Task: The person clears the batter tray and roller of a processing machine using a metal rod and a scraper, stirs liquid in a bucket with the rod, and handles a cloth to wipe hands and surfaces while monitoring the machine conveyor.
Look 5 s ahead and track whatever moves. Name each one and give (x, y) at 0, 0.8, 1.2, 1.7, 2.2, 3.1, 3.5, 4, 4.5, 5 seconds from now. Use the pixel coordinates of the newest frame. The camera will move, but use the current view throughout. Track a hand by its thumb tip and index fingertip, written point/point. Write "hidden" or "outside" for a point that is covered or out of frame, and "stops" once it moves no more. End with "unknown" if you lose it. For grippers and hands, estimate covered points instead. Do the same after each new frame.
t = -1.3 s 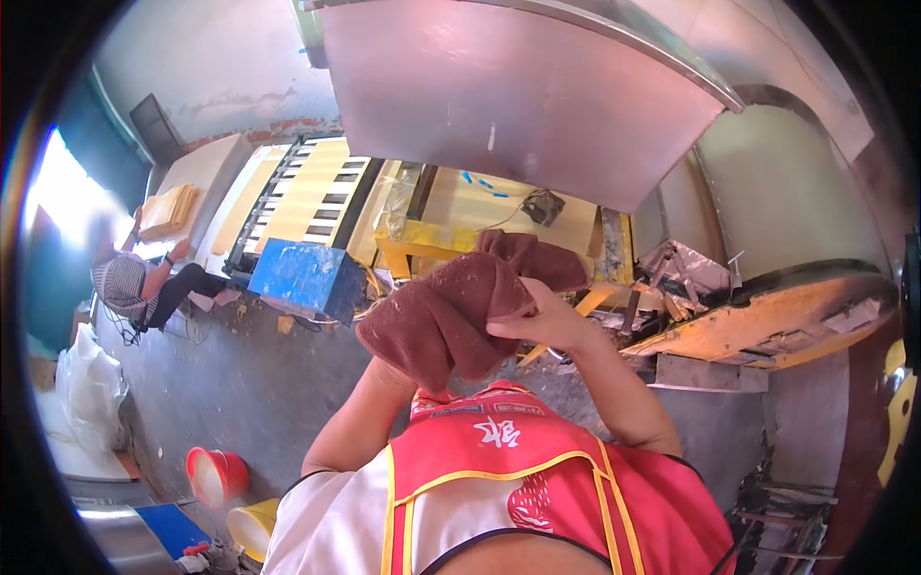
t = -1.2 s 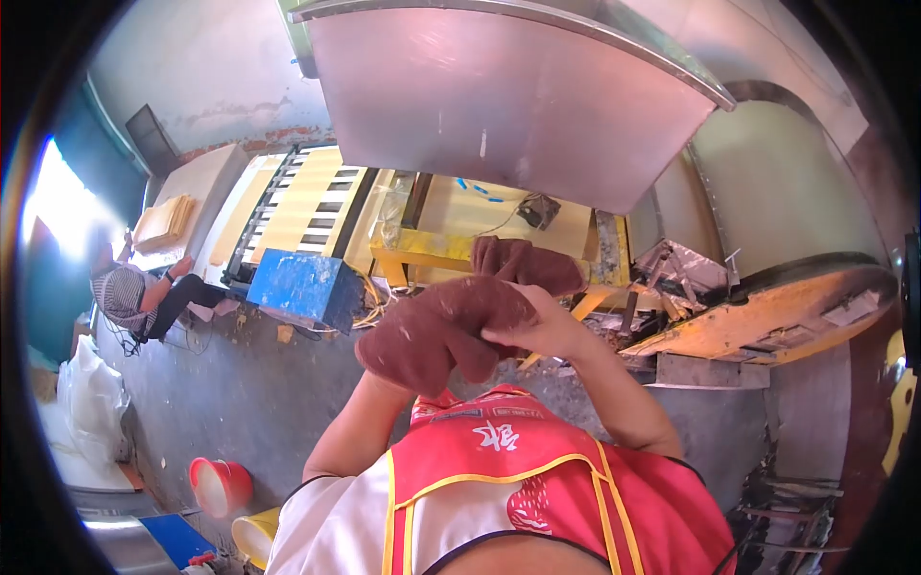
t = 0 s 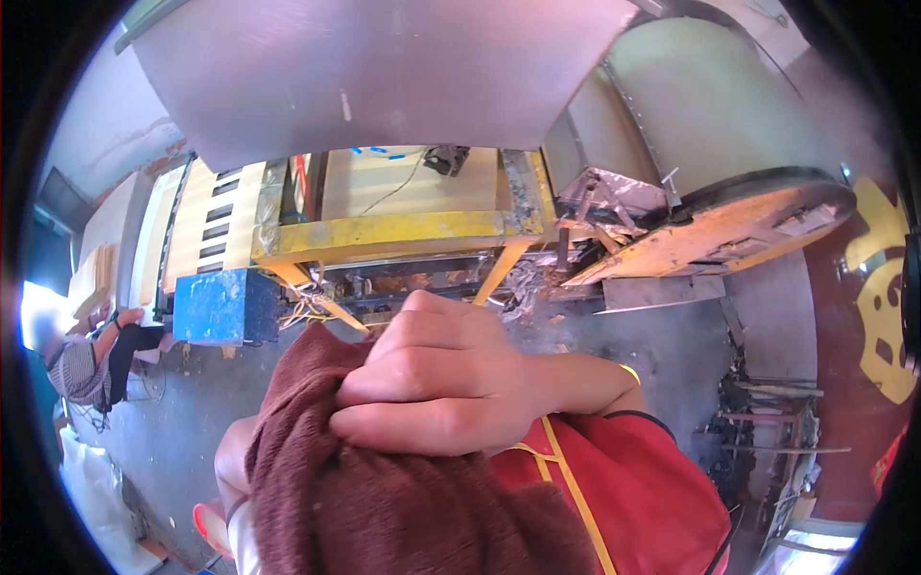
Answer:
brown cloth: (381, 482) (383, 405) (371, 386) (383, 335) (326, 329) (339, 242) (341, 282) (349, 273) (353, 281) (347, 276)
left hand: (499, 365)/(510, 307) (404, 377)/(397, 303) (394, 376)/(382, 318) (369, 366)/(363, 340) (362, 346)/(350, 315) (335, 235)/(326, 204) (386, 221)/(364, 216) (389, 216)/(361, 219) (356, 200)/(346, 193) (324, 223)/(319, 217)
right hand: (386, 432)/(352, 419) (384, 390)/(339, 323) (358, 375)/(322, 343) (383, 301)/(370, 290) (344, 344)/(333, 328) (419, 314)/(411, 290) (454, 321)/(447, 301) (501, 337)/(494, 323) (536, 357)/(527, 345) (513, 352)/(505, 341)

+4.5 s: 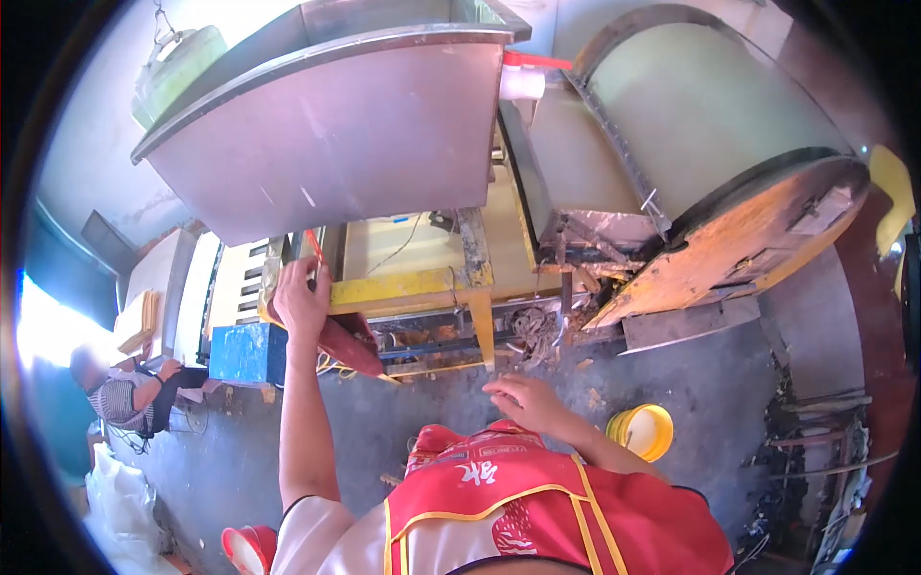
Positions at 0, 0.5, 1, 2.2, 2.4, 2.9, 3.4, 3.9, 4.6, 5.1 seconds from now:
brown cloth: (340, 335) (336, 331) (337, 329) (332, 316) stops
left hand: (324, 269)/(317, 265) (303, 289)/(299, 284) (315, 285)/(303, 275) (273, 294)/(267, 284) stops
right hand: (495, 401)/(489, 390) (470, 397)/(466, 386) (429, 402)/(426, 391) (382, 418)/(382, 407) (392, 427)/(392, 416) (422, 442)/(422, 430) (507, 468)/(504, 457) (550, 476)/(547, 465) (493, 447)/(491, 435) (459, 424)/(458, 414)

